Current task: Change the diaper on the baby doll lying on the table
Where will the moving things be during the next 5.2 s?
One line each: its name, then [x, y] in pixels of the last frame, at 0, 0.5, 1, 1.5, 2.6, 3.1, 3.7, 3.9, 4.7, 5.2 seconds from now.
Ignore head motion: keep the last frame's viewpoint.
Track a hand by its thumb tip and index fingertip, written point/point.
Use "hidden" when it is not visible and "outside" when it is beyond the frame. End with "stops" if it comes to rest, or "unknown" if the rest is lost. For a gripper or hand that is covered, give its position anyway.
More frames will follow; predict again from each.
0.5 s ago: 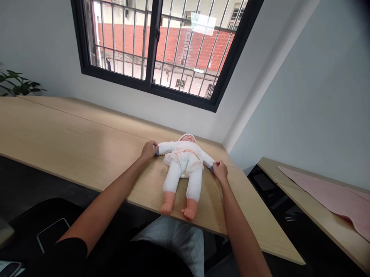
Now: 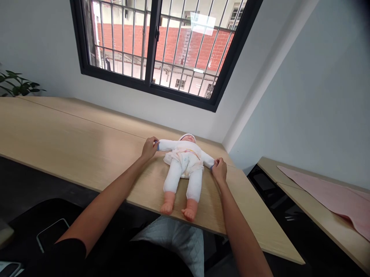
left hand: [158, 143]/[159, 143] [158, 143]/[157, 146] [155, 143]/[154, 144] [150, 134]/[155, 138] [153, 133]/[161, 143] [163, 139]/[169, 149] [162, 139]/[168, 149] [158, 136]/[166, 147] [150, 135]/[152, 140] [162, 151]/[161, 146]
right hand: [216, 162]/[214, 162] [216, 161]/[219, 161] [219, 161]/[218, 163] [223, 156]/[219, 158] [223, 153]/[216, 157] [214, 154]/[207, 159] [212, 154]/[206, 161] [216, 153]/[209, 160] [225, 160]/[223, 161] [207, 161]/[209, 161]

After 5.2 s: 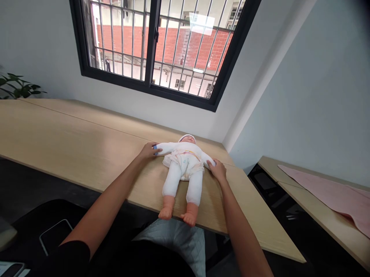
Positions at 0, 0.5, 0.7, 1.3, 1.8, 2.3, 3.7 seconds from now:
left hand: [162, 151]/[161, 147] [161, 145]/[158, 147] [160, 144]/[158, 146] [166, 154]/[167, 146] [164, 154]/[162, 148] [160, 154]/[157, 149] [163, 149]/[159, 148]
right hand: [208, 161]/[210, 161] [213, 160]/[213, 161] [219, 159]/[218, 159] [206, 164]/[207, 156] [211, 168]/[211, 159] [213, 169]/[215, 164] [206, 167]/[212, 164]

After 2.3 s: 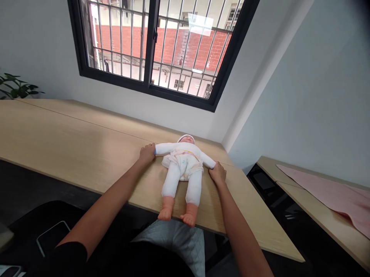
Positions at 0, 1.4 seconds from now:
right hand: [212, 169]/[214, 164] [205, 167]/[211, 164]

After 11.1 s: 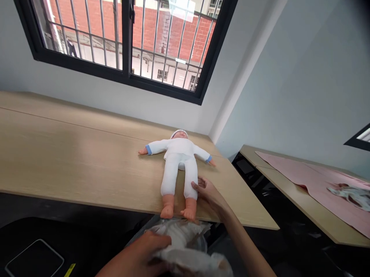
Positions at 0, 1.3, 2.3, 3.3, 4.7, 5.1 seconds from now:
baby doll in white outfit: [180, 156] [180, 154] [179, 149] [184, 140] [184, 142] [186, 144]
white disposable diaper: [184, 248] [197, 220] hidden [180, 182] stops
left hand: [171, 267]/[176, 258] [169, 187]/[178, 192] [166, 150]/[192, 158] [193, 104]/[215, 113] [191, 116]/[208, 123] [194, 120]/[215, 129]
right hand: [193, 182]/[192, 176] [215, 205]/[201, 196] unknown

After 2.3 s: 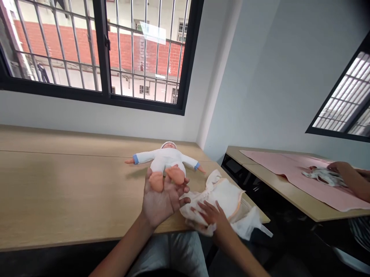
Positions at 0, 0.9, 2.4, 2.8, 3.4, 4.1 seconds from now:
baby doll in white outfit: [168, 162] [172, 152] [171, 154] [173, 156] [171, 169] [171, 169]
left hand: [153, 166]/[178, 170] [172, 121]/[192, 126] [171, 132]/[187, 137] [174, 136]/[193, 141] [164, 209]/[180, 215] [145, 241]/[143, 249]

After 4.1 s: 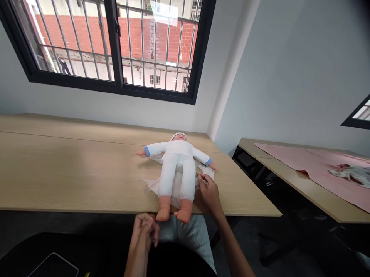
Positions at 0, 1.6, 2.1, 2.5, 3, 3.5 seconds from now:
white disposable diaper: [176, 185] [176, 185] [180, 187] [180, 183] [182, 180] [187, 179]
left hand: [154, 218]/[153, 224] [168, 185]/[172, 170] [161, 185]/[175, 172] [163, 187]/[175, 174] [168, 181]/[176, 180] [172, 179]/[175, 181]
right hand: [200, 177]/[197, 175] [183, 189]/[178, 189] [203, 197]/[190, 190] [200, 190]/[192, 190] [199, 188]/[194, 188] [202, 183]/[196, 185]

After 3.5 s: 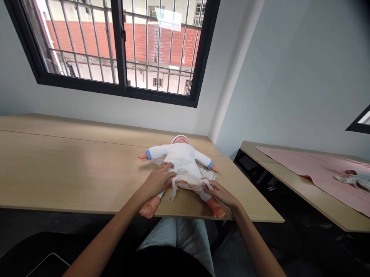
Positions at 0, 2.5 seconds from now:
white disposable diaper: [188, 181] [184, 162]
left hand: [173, 181]/[176, 183] [174, 158]/[168, 161]
right hand: [203, 186]/[197, 187] [198, 157]/[194, 155]

